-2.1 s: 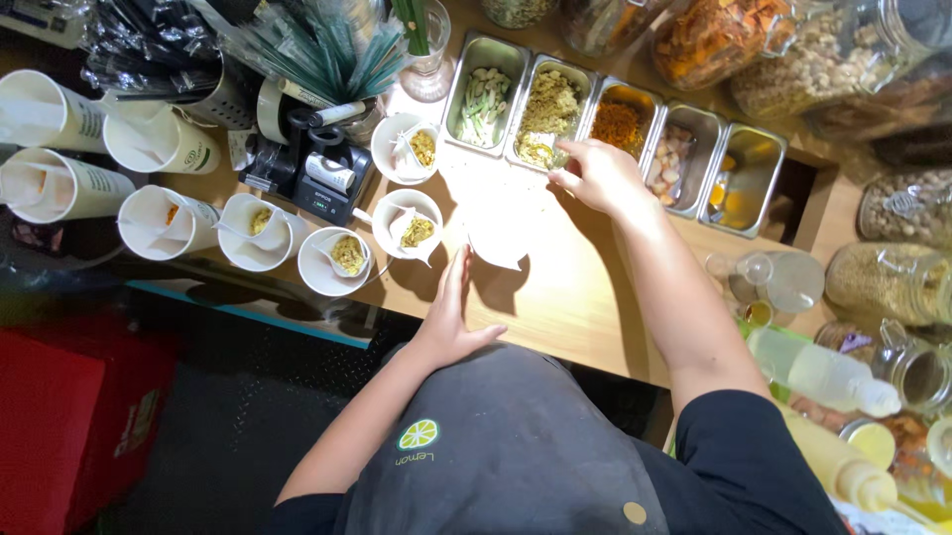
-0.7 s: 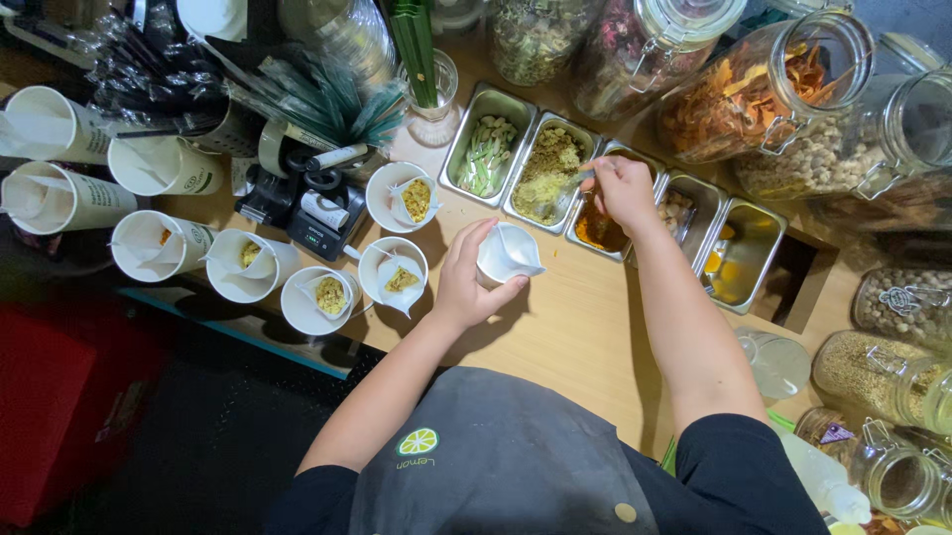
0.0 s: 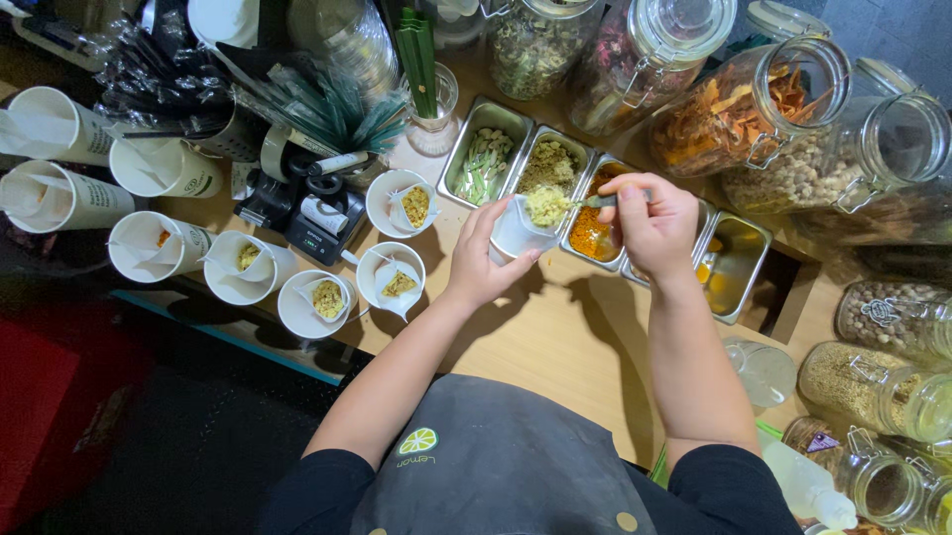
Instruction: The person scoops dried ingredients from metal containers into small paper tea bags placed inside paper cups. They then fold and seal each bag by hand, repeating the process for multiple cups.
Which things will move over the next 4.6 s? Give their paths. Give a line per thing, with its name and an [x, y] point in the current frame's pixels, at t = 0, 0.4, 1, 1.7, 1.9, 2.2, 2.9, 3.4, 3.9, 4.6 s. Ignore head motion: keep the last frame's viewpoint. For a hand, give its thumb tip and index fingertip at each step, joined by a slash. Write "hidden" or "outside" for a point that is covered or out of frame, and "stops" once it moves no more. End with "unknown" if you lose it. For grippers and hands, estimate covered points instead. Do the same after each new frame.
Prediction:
metal spoon: [580, 202] [547, 237] [548, 212] [527, 208] [531, 206] [529, 213] [521, 217] [516, 220] [562, 190] [528, 255]
white paper cup: [521, 230] [514, 237] [499, 270] [491, 267] [490, 267] [490, 268] [488, 265] stops
paper tea bag with yellow and orange filling: [528, 226] [527, 223] [508, 261] [494, 260] [493, 260] [493, 261] [490, 257] [490, 256] [495, 251] [500, 247]
left hand: [534, 254]/[506, 199] [530, 264]/[497, 204] [518, 298]/[489, 235] [505, 298]/[475, 234] [504, 297]/[474, 233] [504, 296]/[472, 233] [502, 294]/[471, 232] [501, 292]/[471, 231] [504, 288]/[475, 226] [506, 284]/[475, 220]
right hand: [623, 183]/[606, 186] [572, 248]/[555, 239] [559, 220]/[551, 216] [530, 199]/[525, 201] [540, 209]/[533, 208] [531, 213]/[524, 212] [523, 192]/[520, 195] [517, 225]/[514, 227] [596, 169]/[575, 172] [567, 273]/[546, 261]

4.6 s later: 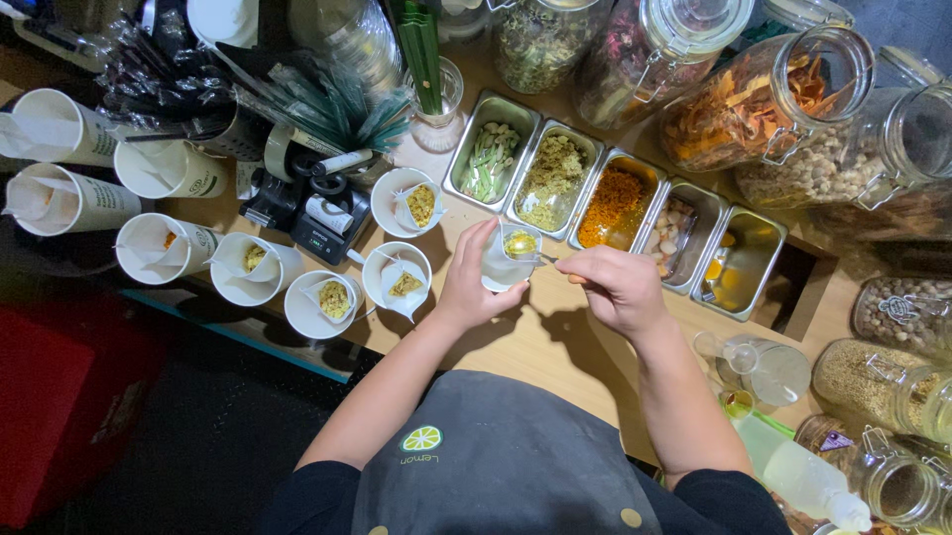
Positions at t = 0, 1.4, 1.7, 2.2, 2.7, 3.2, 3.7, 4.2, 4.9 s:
metal spoon: [547, 257] [571, 198] [590, 187] [544, 276] [613, 203] [612, 232] [633, 228] [596, 234] [574, 256]
white paper cup: [507, 260] [501, 280] [507, 274] stops
paper tea bag with yellow and orange filling: [518, 247] [509, 270] [514, 264] [517, 260] [508, 262] stops
left hand: [524, 285]/[492, 219] [514, 309]/[491, 245] [520, 303]/[497, 235] [520, 298]/[497, 231] stops
right hand: [588, 275]/[566, 264] [577, 167]/[568, 175] [623, 164]/[606, 169] [576, 298]/[562, 291] [617, 209]/[613, 202] [615, 217]/[607, 221] [656, 192]/[637, 200] [646, 233]/[625, 230] [621, 261]/[602, 255]

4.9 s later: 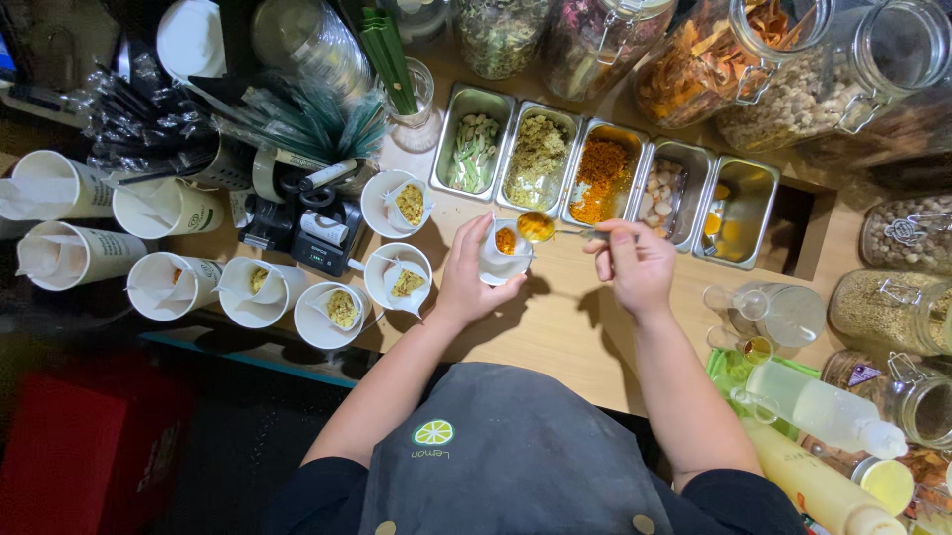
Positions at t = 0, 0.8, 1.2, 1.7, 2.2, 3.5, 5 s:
metal spoon: [571, 230] [598, 195] [599, 213] [630, 185] [550, 236] [600, 206] [598, 225]
white paper cup: [503, 254] [508, 253] [507, 252] [506, 255] [504, 252] [506, 258] [521, 327]
paper tea bag with yellow and orange filling: [507, 242] [507, 246] [505, 245] [507, 243] [510, 239] [507, 248] [522, 320]
left hand: [520, 279]/[489, 216] [519, 285]/[487, 222] [518, 284]/[486, 222] [519, 281]/[489, 219] [520, 278]/[489, 215] [522, 296]/[478, 222] [511, 326]/[510, 317]
right hand: [618, 227]/[599, 224] [602, 182]/[604, 189] [597, 217]/[592, 217] [668, 159]/[646, 166] [582, 232]/[566, 231] [603, 222]/[602, 210] [556, 368]/[560, 341]

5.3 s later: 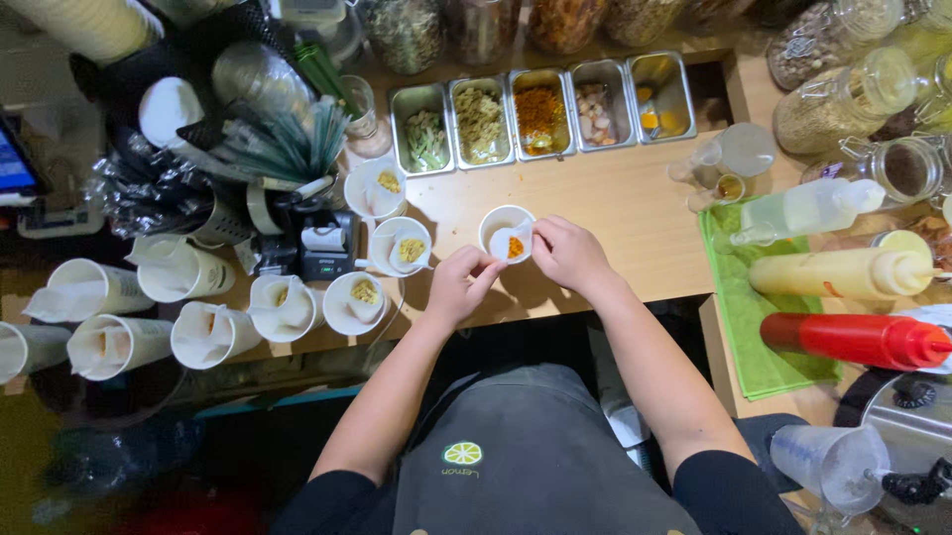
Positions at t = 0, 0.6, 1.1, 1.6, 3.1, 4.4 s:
paper tea bag with yellow and orange filling: [512, 245] [500, 239] [516, 236] [523, 242] stops
left hand: [503, 265]/[496, 264] [547, 304]/[543, 300] [526, 268]/[534, 254] [527, 252]/[523, 241] [531, 241]/[535, 238] [520, 234]/[521, 232]
right hand: [530, 236]/[526, 227] [519, 265]/[509, 271] [544, 274]/[540, 272] [548, 311]/[546, 312] [557, 225]/[541, 229] [545, 232]/[541, 227]

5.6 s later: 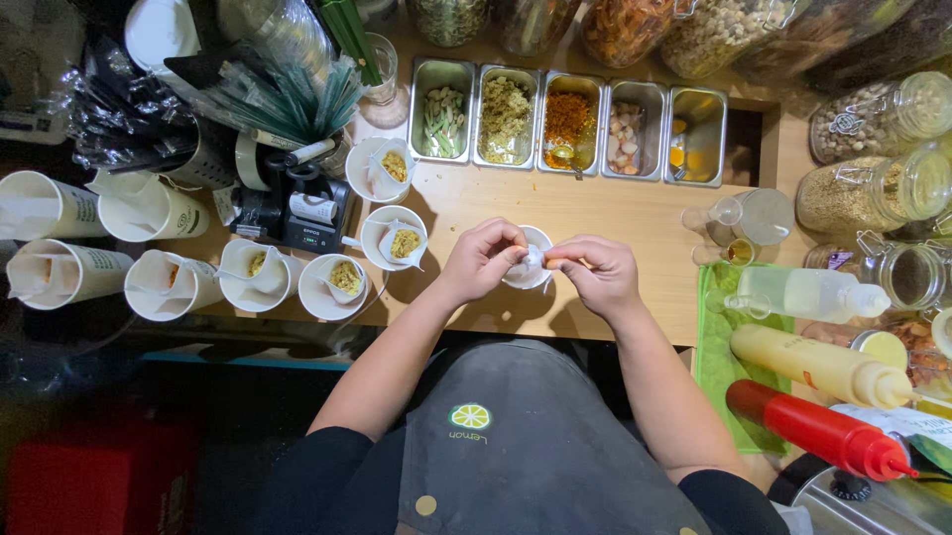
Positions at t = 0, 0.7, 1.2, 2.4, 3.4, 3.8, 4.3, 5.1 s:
white paper cup: [525, 257] [525, 257] [525, 257] [525, 257] [514, 248] [614, 233] stops
paper tea bag with yellow and orange filling: [530, 262] [527, 264] [513, 260] [516, 255] [513, 255] [617, 237] stops
white paper cup: [393, 238] [393, 238] [393, 238] [393, 238] [393, 238] [432, 233] [495, 241] [489, 251]
paper tea bag with yellow filling: [403, 244] [403, 244] [403, 244] [403, 244] [403, 244] [442, 235] [500, 246] [483, 248]
left hand: [520, 251]/[521, 249] [499, 259]/[501, 262] [519, 282]/[522, 247] [504, 253]/[506, 253] [410, 272]/[378, 213] [445, 259]/[435, 201] [491, 264]/[480, 243] [489, 280]/[489, 289]
right hand: [556, 261]/[548, 257] [536, 249]/[533, 242] [529, 271]/[522, 263] [541, 268]/[528, 259] [522, 284]/[504, 216] [618, 276]/[643, 190] [512, 279]/[521, 225] [524, 243]/[526, 238]

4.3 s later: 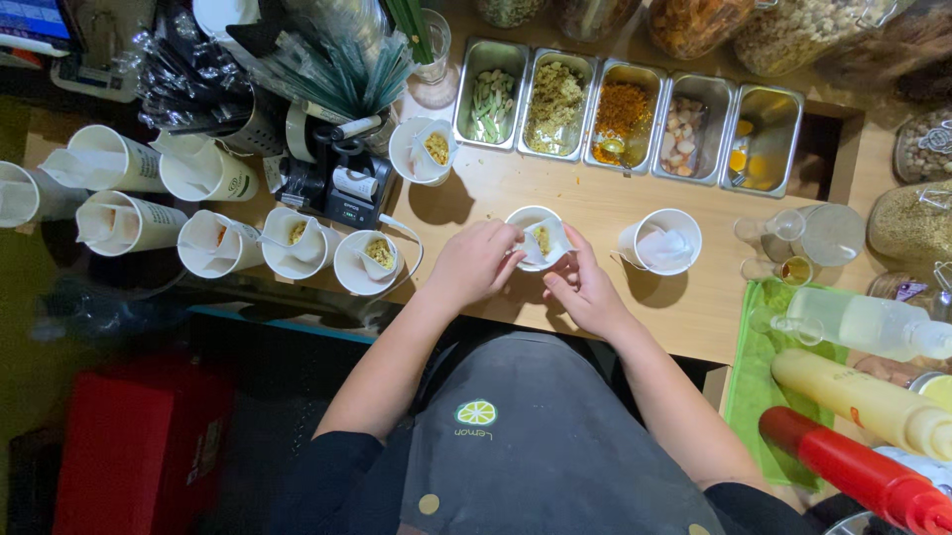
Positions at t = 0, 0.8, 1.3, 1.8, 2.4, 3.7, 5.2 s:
left hand: [527, 260]/[518, 237] [523, 277]/[522, 285] [520, 283]/[526, 264] [526, 258]/[533, 246] [522, 251]/[517, 243] [526, 254]/[525, 249] [493, 239]/[497, 241]
right hand: [548, 278]/[562, 223] [564, 242]/[566, 237] [540, 282]/[533, 284] [550, 302]/[536, 307] [547, 251]/[559, 227] [539, 233]/[541, 220] [542, 237]/[545, 217]

